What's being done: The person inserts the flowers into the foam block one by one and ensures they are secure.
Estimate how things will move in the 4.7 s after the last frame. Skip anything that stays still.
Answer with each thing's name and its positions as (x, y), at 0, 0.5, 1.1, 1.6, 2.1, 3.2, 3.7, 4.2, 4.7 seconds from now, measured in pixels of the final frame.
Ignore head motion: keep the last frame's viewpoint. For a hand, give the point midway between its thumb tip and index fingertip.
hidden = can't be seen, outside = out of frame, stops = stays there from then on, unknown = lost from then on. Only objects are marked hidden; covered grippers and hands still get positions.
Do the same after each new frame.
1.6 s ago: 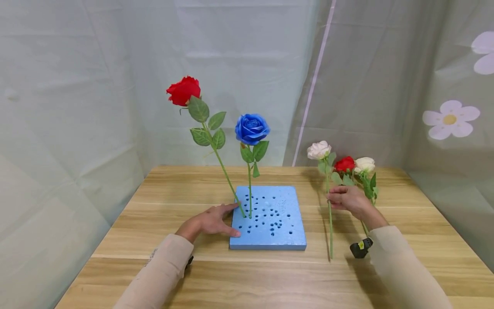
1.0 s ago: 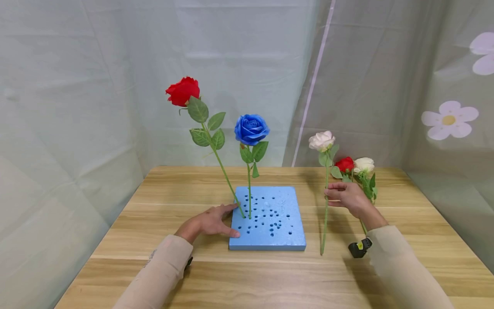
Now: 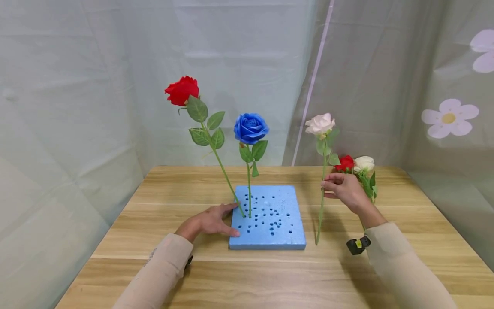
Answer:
pale pink rose: (325, 152) (323, 144) (320, 137) (315, 133) (308, 130) (296, 132) (289, 133) (282, 136) (275, 139)
right hand: (314, 183) (311, 177) (307, 170) (302, 164) (295, 162) (281, 165) (274, 168) (267, 169) (259, 172)

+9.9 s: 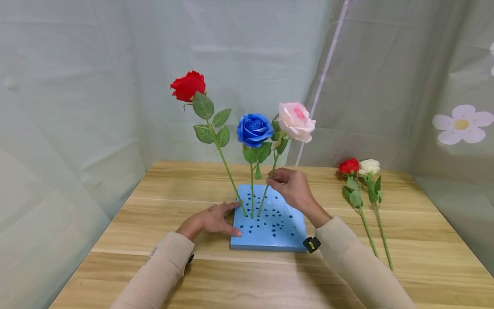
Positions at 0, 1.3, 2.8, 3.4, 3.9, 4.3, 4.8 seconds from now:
pale pink rose: (279, 146) (270, 152) (296, 149) (292, 150) (278, 154) (269, 156) (268, 158)
right hand: (259, 180) (254, 187) (260, 184) (259, 188) (253, 192) (252, 195) (249, 195)

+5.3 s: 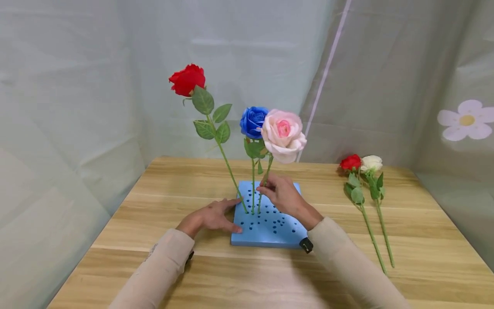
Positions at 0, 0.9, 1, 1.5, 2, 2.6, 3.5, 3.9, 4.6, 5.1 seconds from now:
pale pink rose: (274, 154) (276, 142) (279, 141) (283, 139) (279, 148) (276, 153) (267, 144) stops
right hand: (250, 191) (254, 184) (256, 183) (262, 183) (260, 187) (259, 189) (266, 182) (283, 183) (306, 188) (325, 192)

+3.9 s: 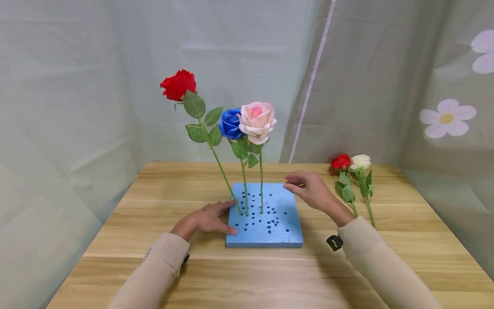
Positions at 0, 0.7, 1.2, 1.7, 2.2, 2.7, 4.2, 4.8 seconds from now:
red rose: (345, 180) (345, 180) (345, 180) (345, 180) (345, 182) (346, 182) (336, 147) (327, 130)
right hand: (276, 183) (299, 188) (317, 191) (335, 196) (346, 207) (350, 211) (320, 174) (303, 160)

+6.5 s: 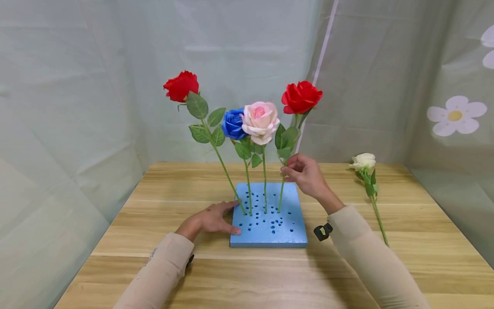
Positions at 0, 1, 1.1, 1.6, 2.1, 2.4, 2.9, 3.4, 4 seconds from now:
red rose: (293, 136) (286, 140) (287, 143) (290, 145) (291, 146) (292, 145) (293, 138) stops
right hand: (276, 169) (272, 174) (273, 175) (276, 173) (276, 175) (275, 175) (271, 175) (280, 174) (299, 175)

